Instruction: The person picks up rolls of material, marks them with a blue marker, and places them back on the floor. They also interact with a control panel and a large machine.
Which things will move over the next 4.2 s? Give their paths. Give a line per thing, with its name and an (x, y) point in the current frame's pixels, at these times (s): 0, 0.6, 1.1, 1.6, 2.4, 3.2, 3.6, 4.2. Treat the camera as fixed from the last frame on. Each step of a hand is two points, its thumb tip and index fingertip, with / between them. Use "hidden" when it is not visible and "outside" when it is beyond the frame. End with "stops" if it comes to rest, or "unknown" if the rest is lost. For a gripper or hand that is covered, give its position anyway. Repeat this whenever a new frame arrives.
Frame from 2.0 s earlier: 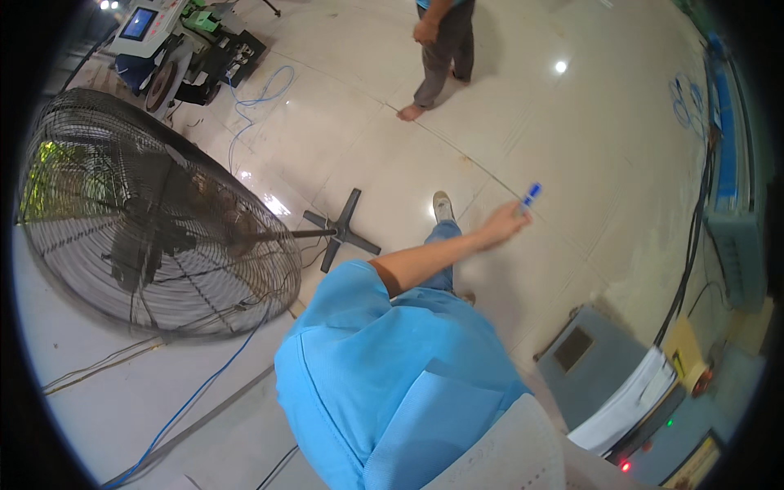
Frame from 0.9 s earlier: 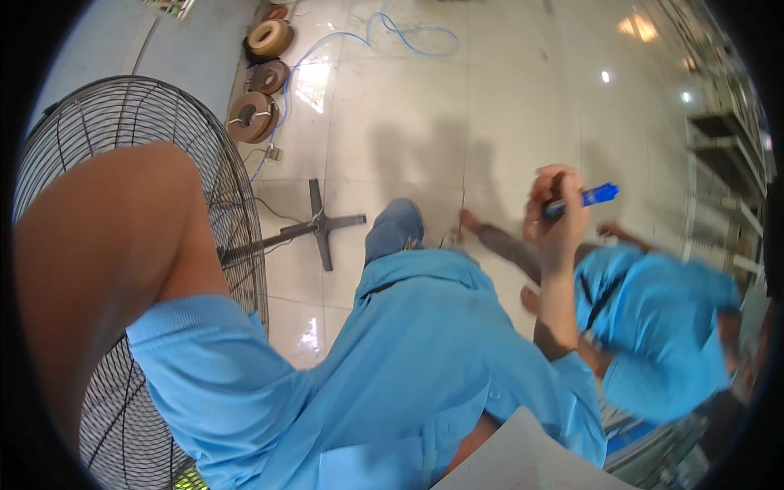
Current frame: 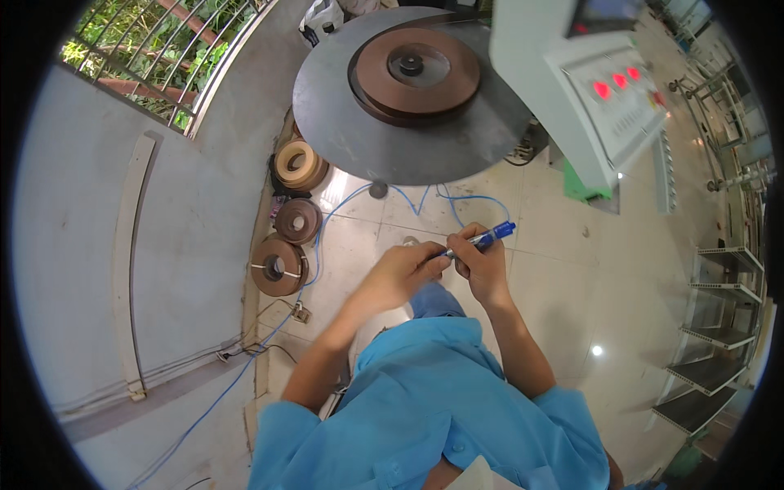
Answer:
blue marker: (485, 238) (473, 52) (453, 91) (454, 96) (459, 90) (460, 92) (458, 90) (465, 85)
blue marker cap: (443, 254) (373, 121) (398, 120) (422, 120) hidden hidden hidden hidden
left hand: (446, 258)/(443, 257) (380, 121)/(372, 119) (422, 122)/(417, 115) stops
right hand: (453, 235)/(457, 245) (459, 48)/(460, 55) (436, 98)/(444, 100) (437, 103)/(445, 103) (441, 96)/(449, 99) (445, 99)/(453, 99) stops

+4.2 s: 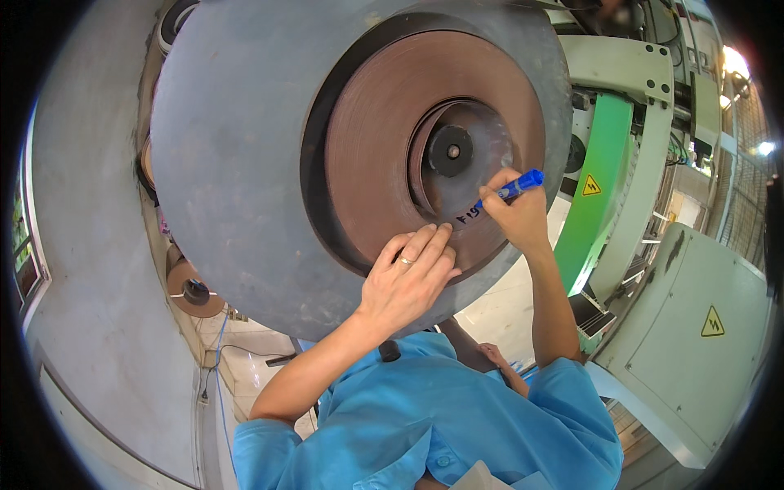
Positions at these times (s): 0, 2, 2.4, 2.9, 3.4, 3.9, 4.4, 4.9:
blue marker: (512, 189) (181, 284) (169, 274) (214, 286) hidden hidden hidden hidden
brown wood-grain roll with white straps: (195, 290) (194, 292) (186, 305) (186, 321) (189, 325) (197, 346) (199, 339) (206, 332)
left hand: (452, 271)/(444, 256) (235, 284)/(219, 281) (215, 308)/(197, 302) (188, 327)/(181, 318) (200, 341)/(191, 331) (221, 358)/(212, 344) (228, 355)/(222, 342) (221, 344)/(215, 336)
right hand: (481, 191)/(489, 197) (180, 289)/(174, 284) (163, 281)/(159, 274) (221, 284)/(215, 281) (229, 272)/(221, 268) (232, 259)/(219, 260) (243, 272)/(226, 267) (240, 269)/(235, 263)

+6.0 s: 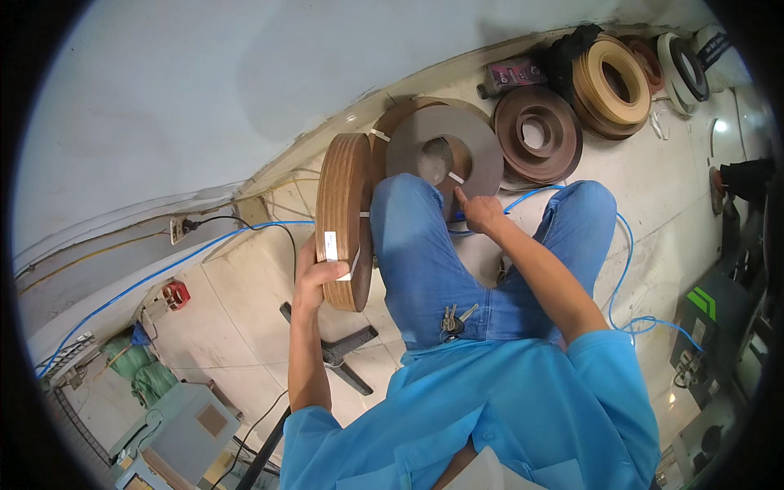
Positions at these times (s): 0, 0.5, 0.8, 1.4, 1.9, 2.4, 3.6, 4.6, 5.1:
blue marker: (461, 216) hidden hidden hidden hidden (502, 139) (551, 267) (544, 296) (527, 295)
brown wood-grain roll with white straps: (345, 222) (386, 206) (389, 209) (407, 222) (395, 211) (387, 195) (465, 214) (483, 235) (457, 217)
left hand: (343, 263)/(346, 227) (399, 260)/(379, 210) (402, 252)/(391, 205) (404, 271)/(402, 232) (381, 272)/(388, 224) (385, 235)/(392, 186) (446, 296)/(460, 238) (368, 181)/(358, 177) (375, 169)/(383, 172)
right hand: (473, 212)/(458, 187) (471, 208)/(460, 182) (476, 209)/(463, 180) (457, 202)/(456, 193) (451, 178)/(457, 161) (483, 155)/(475, 97) (553, 243)/(543, 220) (547, 277)/(538, 259) (529, 272)/(527, 263)

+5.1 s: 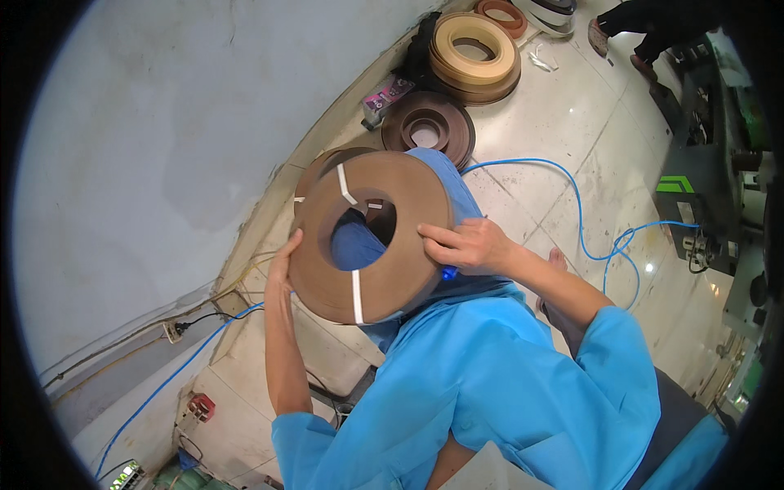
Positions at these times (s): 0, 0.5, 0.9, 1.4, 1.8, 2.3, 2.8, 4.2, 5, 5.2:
blue marker: (452, 269) (427, 269) (432, 238) (381, 226) (387, 225) (395, 214) (396, 221) (390, 147) (372, 184) (434, 167)
brown wood-grain roll with white straps: (370, 236) (333, 233) (319, 235) (316, 243) (320, 241) (320, 238) (314, 236) (356, 203) (326, 213) (327, 209)
left hand: (297, 228)/(310, 228) (258, 231)/(263, 233) (252, 240)/(249, 241) (285, 253)/(253, 241) (293, 252)/(253, 243) (295, 248)/(254, 239) (290, 250)/(251, 239) (314, 206)/(303, 200) (326, 225)/(323, 221) (330, 201)/(330, 200)
right hand: (445, 250)/(435, 243) (420, 257)/(416, 252) (391, 244)/(380, 231) (371, 251)/(374, 241) (376, 249)/(379, 240) (378, 238)/(382, 230) (383, 241)/(387, 233) (379, 150)/(382, 138) (363, 191)/(365, 170) (419, 161)/(425, 150)

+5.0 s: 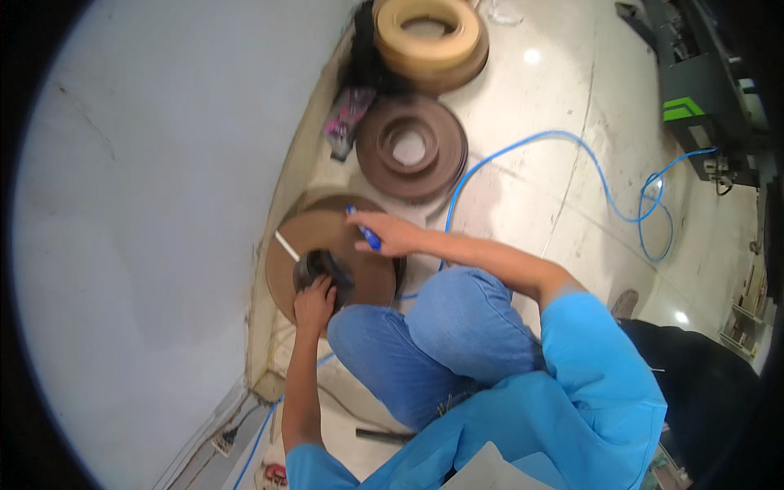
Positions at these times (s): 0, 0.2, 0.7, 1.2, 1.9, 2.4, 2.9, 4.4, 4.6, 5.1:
blue marker: (365, 230) (430, 189) (523, 45) outside outside (568, 88) (625, 189) (561, 200) (576, 194) (569, 201)
dark gray-brown roll: outside outside outside outside outside outside (640, 95) (748, 132) (741, 119) (715, 105)
left hand: (333, 285)/(329, 281) (327, 264)/(326, 261) (431, 85)/(429, 86) (307, 298)/(307, 305) (308, 194)/(312, 196) (283, 42)/(355, 42) (481, 141)/(453, 67) (533, 175)/(533, 73) (531, 173)/(532, 71) (530, 167)/(527, 69)
right hand: (359, 243)/(352, 217) (410, 189)/(412, 171) (514, 46)/(514, 43) outside outside (534, 106)/(518, 89) (588, 196)/(565, 174) (518, 192)/(525, 180) (534, 180)/(542, 172) (523, 192)/(533, 181)

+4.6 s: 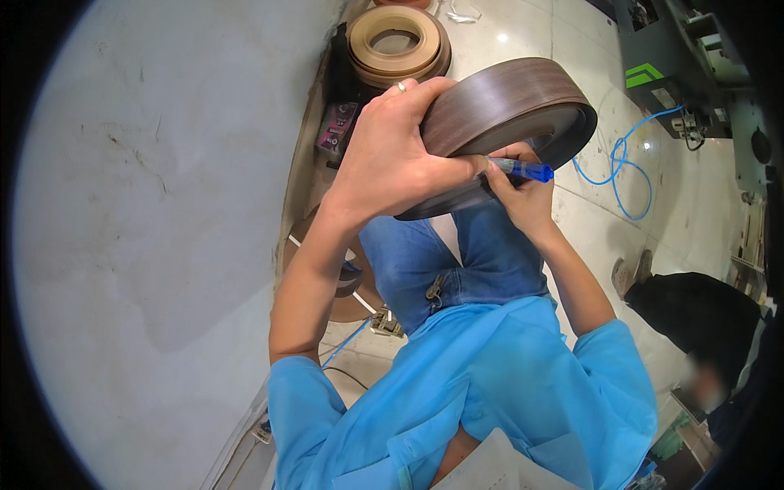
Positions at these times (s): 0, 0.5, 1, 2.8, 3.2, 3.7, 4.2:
blue marker: (519, 169) (515, 175) (684, 111) (410, 65) (410, 58) (464, 7) (506, 255)
dark gray-brown roll: (495, 137) (453, 129) (425, 105) (328, 160) (329, 276) (334, 276) (335, 280)
light tan roll: (393, 42) (393, 42) (393, 42) (396, 46) (390, 43) (413, 26) (472, 175)
left hand: (463, 164)/(461, 97) (463, 160)/(458, 95) (343, 129)/(351, 104) (313, 199)/(314, 192) (319, 313)/(321, 303) (339, 301)/(336, 325) (372, 127)/(422, 139)
right hand: (485, 163)/(491, 157) (479, 173)/(486, 164) (668, 103)/(671, 70) (412, 73)/(405, 59) (413, 75)/(412, 58) (445, 50)/(452, 38) (506, 249)/(500, 230)

